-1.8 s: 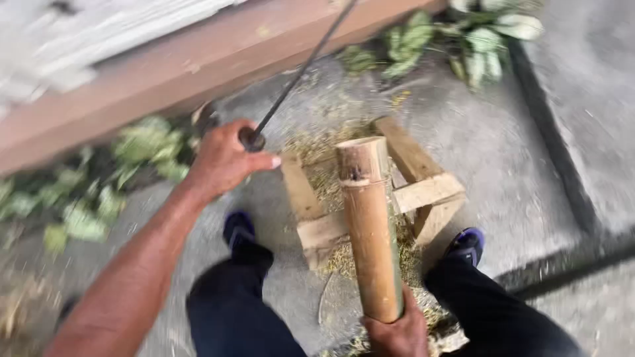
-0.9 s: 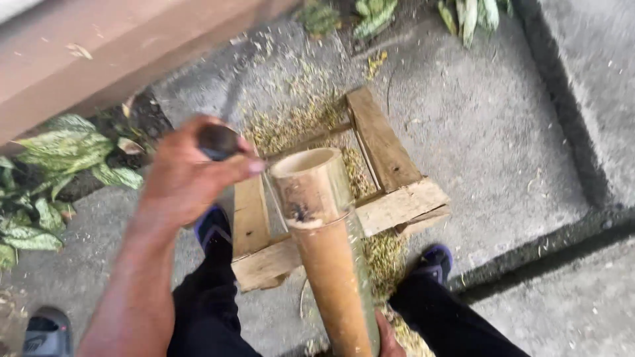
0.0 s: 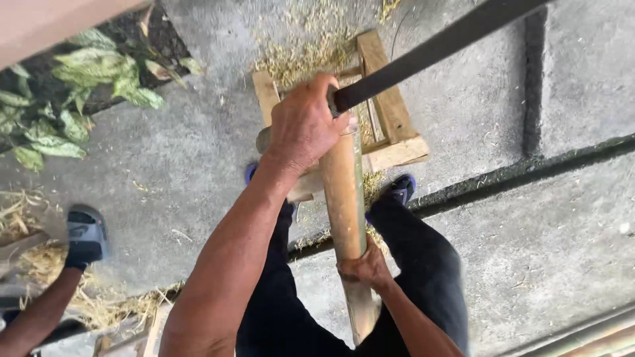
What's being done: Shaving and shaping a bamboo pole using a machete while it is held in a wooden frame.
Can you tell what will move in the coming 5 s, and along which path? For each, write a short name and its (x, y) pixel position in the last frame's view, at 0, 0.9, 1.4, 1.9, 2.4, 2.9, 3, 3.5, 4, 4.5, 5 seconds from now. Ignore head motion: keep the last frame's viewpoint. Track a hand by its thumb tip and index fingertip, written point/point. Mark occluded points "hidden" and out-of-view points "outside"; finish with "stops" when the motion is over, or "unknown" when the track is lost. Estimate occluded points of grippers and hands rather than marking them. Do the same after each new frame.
machete with wooden handle: (397, 71) (357, 56) (355, 79) (348, 134) (348, 149) (343, 148) (342, 149) (277, 153) (252, 161) stops
thick bamboo pole: (347, 223) (348, 219) (352, 217) (346, 222) (346, 219) (347, 213) (347, 215) (348, 210) (338, 208) stops
wooden sawhorse frame: (342, 154) (342, 154) (342, 154) (342, 154) (342, 154) (342, 154) (342, 154) (342, 154) (328, 162) (330, 155) (320, 161)
left hand: (347, 113)/(331, 95) (335, 112)/(314, 89) (311, 148)/(288, 130) (327, 205)/(294, 176) (338, 191)/(296, 144) (344, 190)/(299, 143) (344, 190)/(299, 143) (301, 184)/(275, 175) (277, 199)/(255, 197) (280, 192)/(262, 193) (279, 194)/(260, 194)
right hand: (337, 267)/(355, 234) (351, 281)/(379, 248) (352, 275)/(383, 239) (344, 267)/(371, 230) (345, 257)/(369, 220) (347, 256)/(367, 220) (348, 254)/(368, 219) (352, 255)/(370, 221) (399, 144)/(387, 138) (397, 131)/(390, 124) (415, 177)/(432, 151)

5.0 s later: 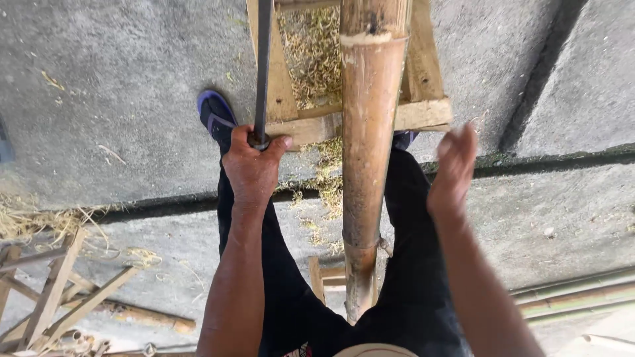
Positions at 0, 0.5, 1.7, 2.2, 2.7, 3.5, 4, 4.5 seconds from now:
machete with wooden handle: (262, 84) (276, 47) outside (340, 30) (350, 47) (344, 28) (347, 37) (348, 13)
thick bamboo pole: (365, 164) (369, 175) (392, 187) (395, 188) (395, 182) (397, 185) (399, 186) (394, 191)
wooden sawhorse frame: (352, 104) (379, 100) stops
left hand: (285, 134)/(260, 129) (293, 141)/(263, 133) (242, 1)/outside (258, 23)/(256, 14) (265, 36)/(263, 18) (263, 31)/(258, 18) (279, 15)/outside (263, 13)/outside
right hand: (448, 148)/(467, 123) (343, 230)/(364, 198) (356, 212)/(395, 173) (358, 214)/(397, 172) (356, 208)/(397, 167) (357, 203)/(399, 161) (360, 206)/(397, 163) (356, 208)/(395, 164)

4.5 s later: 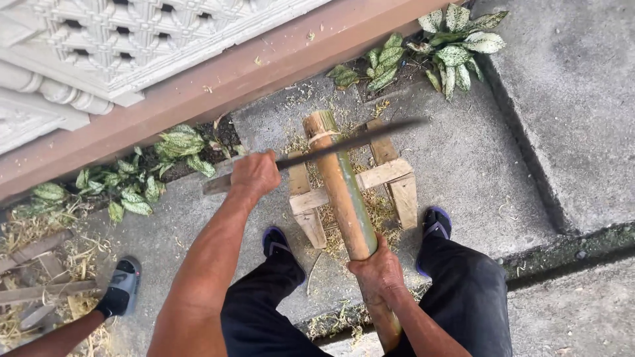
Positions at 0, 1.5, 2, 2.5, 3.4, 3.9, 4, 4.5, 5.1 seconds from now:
machete with wooden handle: (313, 156) (317, 150) (295, 181) (307, 194) (292, 163) (307, 165) (306, 153) (266, 159) (256, 161)
thick bamboo pole: (357, 230) (361, 243) (355, 242) (351, 244) (351, 241) (349, 238) (350, 234) (363, 235) (366, 237)
left hand: (269, 166)/(267, 161) (330, 177)/(298, 152) (262, 191)/(259, 190) (263, 192)/(265, 191) (265, 174)/(263, 172) (274, 178)/(269, 175) (273, 175)/(269, 174) (285, 206)/(279, 206) (306, 211)/(281, 209)
right hand: (352, 267)/(379, 232) (351, 293)/(379, 264) (344, 287)/(375, 256) (342, 281)/(374, 249) (344, 281)/(374, 246) (342, 280)/(373, 249) (345, 279)/(374, 248) (356, 277)/(371, 254) (362, 284)/(377, 258)

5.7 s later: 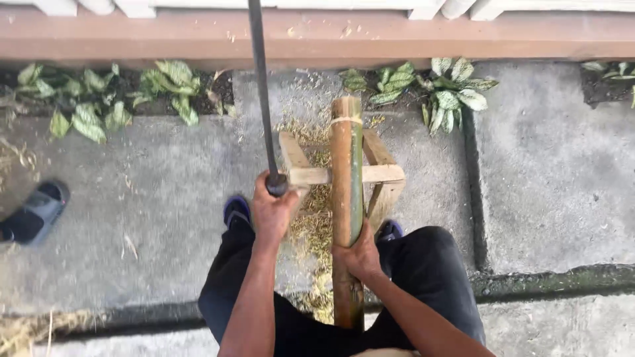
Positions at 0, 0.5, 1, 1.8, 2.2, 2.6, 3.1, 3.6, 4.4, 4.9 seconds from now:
machete with wooden handle: (267, 124) (308, 181) (301, 169) (309, 176) (313, 185) (313, 181) (318, 180) (322, 172) (302, 190) (313, 170)
thick bamboo pole: (347, 213) (359, 194) (351, 189) (359, 200) (368, 203) (369, 201) (372, 198) (375, 201) (353, 220) (359, 213)
left hand: (297, 187)/(282, 173) (317, 231)/(309, 223) (315, 216)/(307, 211) (324, 223)/(320, 216) (315, 208)/(321, 215) (327, 214)/(325, 216) (331, 216)/(330, 217) (335, 219)/(332, 220) (321, 238)/(310, 239) (316, 220)/(304, 215)
right hand: (332, 243)/(365, 216) (339, 205)/(378, 174) (336, 209)/(365, 172) (268, 261)/(269, 249) (364, 230)/(390, 193) (357, 236)/(391, 212) (354, 235)/(386, 213) (355, 239)/(389, 219) (342, 256)/(375, 229) (347, 243)/(384, 219)

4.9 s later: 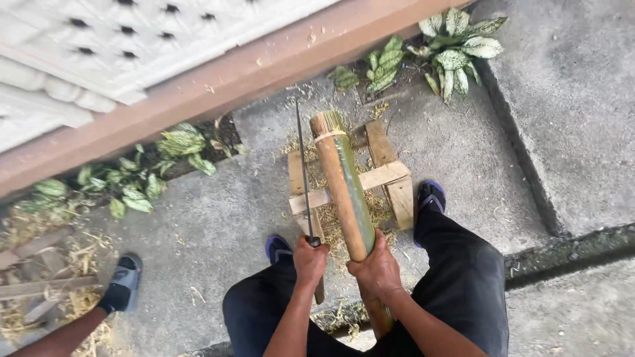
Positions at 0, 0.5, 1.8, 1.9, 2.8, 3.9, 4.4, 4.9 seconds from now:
machete with wooden handle: (307, 198) (305, 231) (282, 149) (282, 149) (280, 146) (299, 197) (320, 285) (278, 158)
thick bamboo pole: (357, 228) (354, 238) (327, 214) stops
left hand: (324, 244)/(313, 242) (320, 259)/(320, 259) (272, 159)/(265, 172) (273, 157)/(264, 170) (274, 152)/(261, 163) (294, 203)/(281, 209) (321, 288)/(302, 297) (271, 164)/(262, 179)
right hand: (350, 264)/(383, 226) (347, 268)/(379, 233) (342, 120)/(343, 94) (340, 122)/(346, 97) (339, 127)/(352, 105) (353, 184)/(369, 163) (386, 271)/(400, 252) (339, 138)/(349, 122)

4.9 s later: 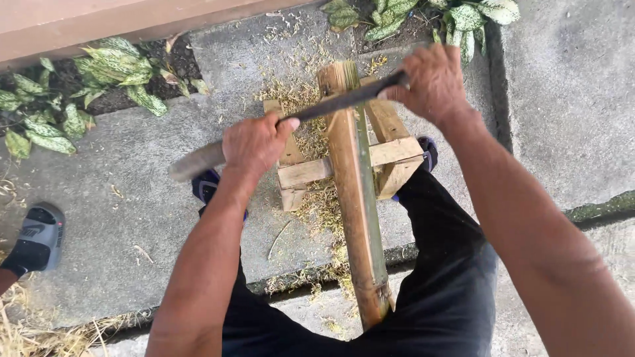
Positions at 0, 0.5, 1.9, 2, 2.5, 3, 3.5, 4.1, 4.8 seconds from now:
machete with wooden handle: (303, 115) (315, 139) (323, 218) (326, 266) (309, 123) (327, 248) (304, 113) (323, 260) (324, 261)
left hand: (295, 124)/(278, 141) (310, 146)/(288, 156) (320, 224)/(296, 236) (326, 266)/(303, 273) (306, 130)/(284, 138) (324, 256)/(302, 263) (298, 124)/(279, 136) (321, 265)/(297, 270) (323, 276)/(302, 276)
right hand: (385, 102)/(401, 82) (391, 124)/(418, 105) (400, 205)/(418, 185) (405, 258)/(424, 236) (386, 114)/(411, 89) (403, 239)/(420, 221) (378, 94)/(406, 73) (398, 254)/(415, 237) (402, 245)/(415, 234)

